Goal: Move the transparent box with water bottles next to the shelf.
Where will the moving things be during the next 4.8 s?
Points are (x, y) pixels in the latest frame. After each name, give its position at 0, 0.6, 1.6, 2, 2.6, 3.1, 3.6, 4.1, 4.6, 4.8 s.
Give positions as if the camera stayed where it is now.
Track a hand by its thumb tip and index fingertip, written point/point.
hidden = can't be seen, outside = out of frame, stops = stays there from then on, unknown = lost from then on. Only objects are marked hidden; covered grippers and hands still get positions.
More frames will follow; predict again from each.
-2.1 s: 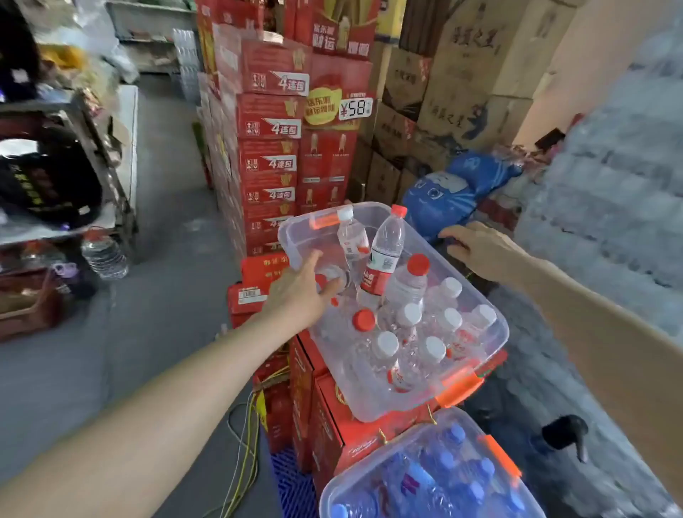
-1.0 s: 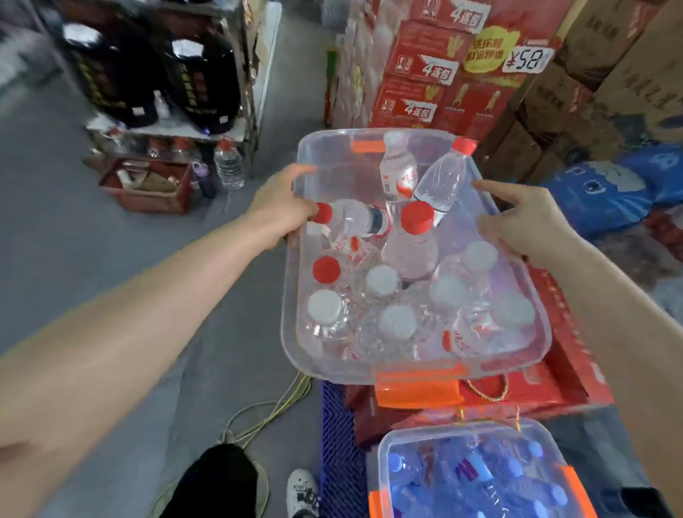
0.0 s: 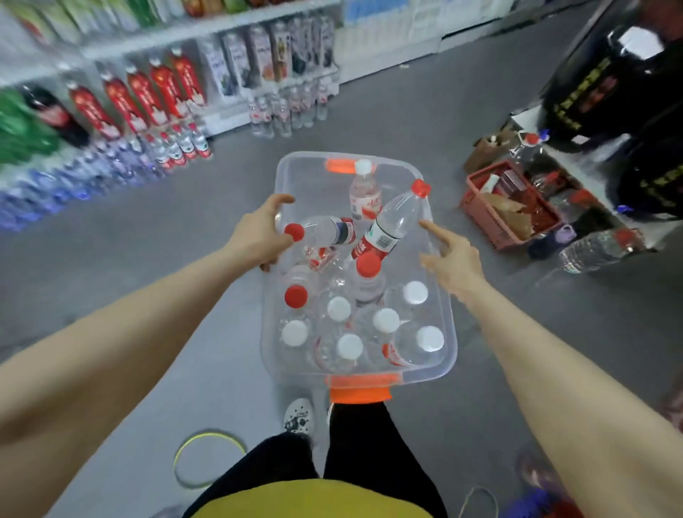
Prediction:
clear box of red- and white-capped bottles: (357, 272) (335, 118) (341, 10) (351, 34) (353, 89) (355, 99) stops
left hand: (288, 238)/(294, 200) (273, 110)/(268, 87) (306, 0)/outside (323, 31)/(328, 11) (336, 81)/(346, 67) (337, 93)/(348, 77) (345, 73)/(357, 68) outside outside outside
right hand: (424, 259)/(421, 220) (375, 100)/(361, 76) (375, 17)/(373, 2) (380, 44)/(381, 31) (370, 104)/(377, 95) (368, 115)/(374, 107) (372, 92)/(376, 91) outside outside outside

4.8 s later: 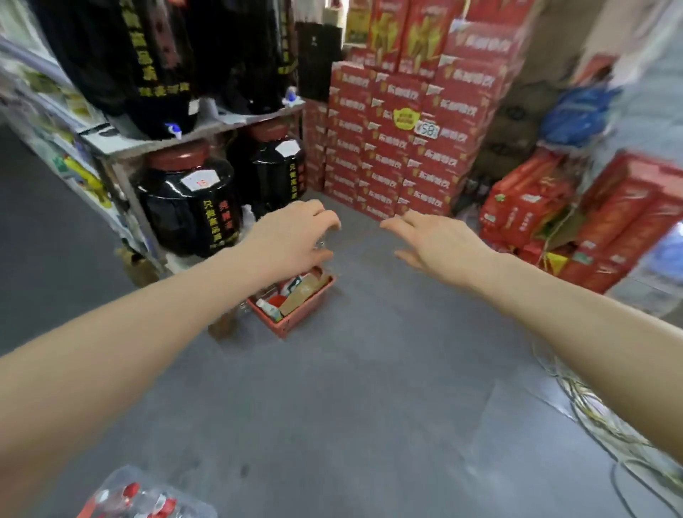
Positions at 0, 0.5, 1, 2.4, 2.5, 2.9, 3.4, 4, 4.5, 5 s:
left hand: (336, 252)/(338, 225) (623, 196)/(626, 176) outside outside outside outside outside outside outside outside
right hand: (395, 251)/(383, 221) outside outside outside outside outside outside outside outside outside

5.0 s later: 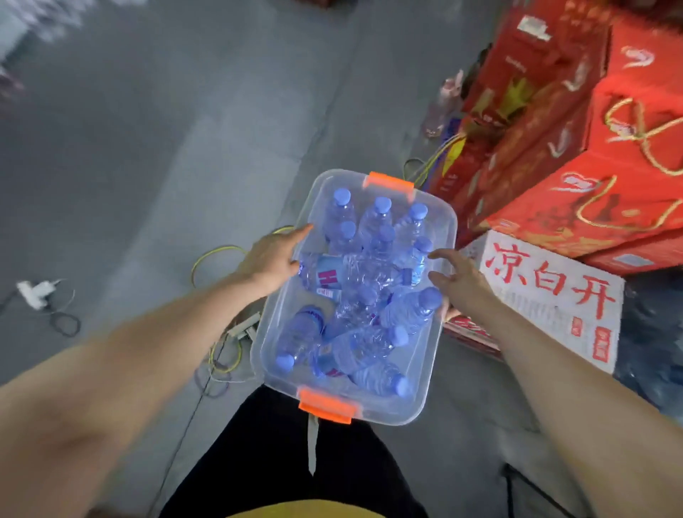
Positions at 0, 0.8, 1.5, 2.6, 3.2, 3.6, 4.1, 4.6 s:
clear box of blue bottles: (355, 297) (181, 127) (78, 17) outside outside outside outside outside
blue-capped water bottle: (352, 273) (148, 88) outside outside outside outside outside outside
blue-capped water bottle: (359, 350) (188, 142) (86, 6) outside outside outside outside outside
blue-capped water bottle: (411, 309) (203, 82) outside outside outside outside outside outside
left hand: (295, 260)/(310, 221) (87, 100)/(83, 66) outside outside outside outside outside outside
right hand: (436, 274)/(427, 259) (206, 47)/(198, 44) outside outside outside outside outside outside

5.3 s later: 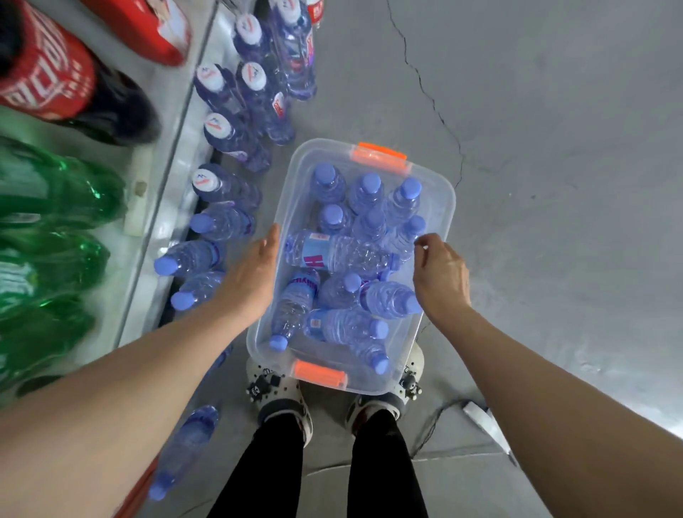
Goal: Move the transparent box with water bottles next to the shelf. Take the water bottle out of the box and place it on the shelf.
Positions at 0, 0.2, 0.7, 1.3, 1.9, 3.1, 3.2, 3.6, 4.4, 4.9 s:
left hand: (266, 270)/(273, 221) (264, 282)/(272, 228) (275, 315)/(271, 258) unknown
right hand: (425, 246)/(423, 245) (391, 248)/(395, 255) (365, 238)/(370, 215) unknown

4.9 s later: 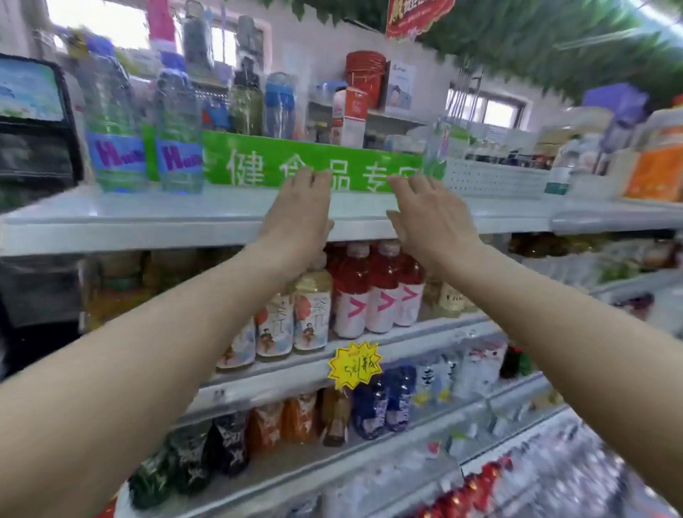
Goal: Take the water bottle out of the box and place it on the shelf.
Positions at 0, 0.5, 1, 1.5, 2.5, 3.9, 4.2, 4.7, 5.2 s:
blue-capped water bottle: hidden hidden outside outside outside (238, 134) (228, 135) stops
left hand: (332, 221)/(326, 171) outside/(467, 492) outside outside outside (143, 178)/(100, 150) (143, 181)/(94, 151) (142, 154)/(81, 96) (190, 148)/(146, 72)
right hand: (393, 210)/(395, 176) outside outside outside outside (221, 77)/(240, 56) (213, 81)/(224, 65) (209, 77)/(221, 62) (216, 82)/(224, 62)

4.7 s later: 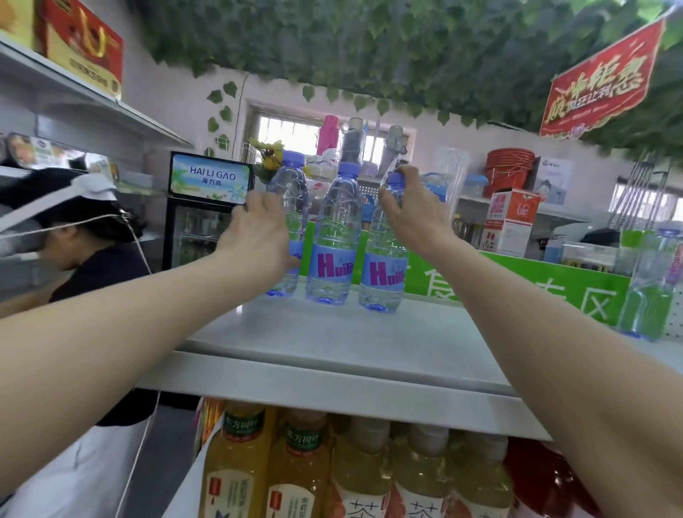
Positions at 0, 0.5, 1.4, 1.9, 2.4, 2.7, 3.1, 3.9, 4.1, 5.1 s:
left hand: (299, 262)/(263, 205) (346, 257)/(323, 184) (297, 256)/(256, 221) (295, 240)/(299, 184) (329, 268)/(339, 212) (409, 274)/(403, 224) outside unknown
right hand: (381, 188)/(395, 172) (387, 192)/(398, 173) (341, 173)/(347, 149) (387, 170)/(397, 153) (391, 191)/(404, 171) (463, 263)/(470, 230) outside unknown

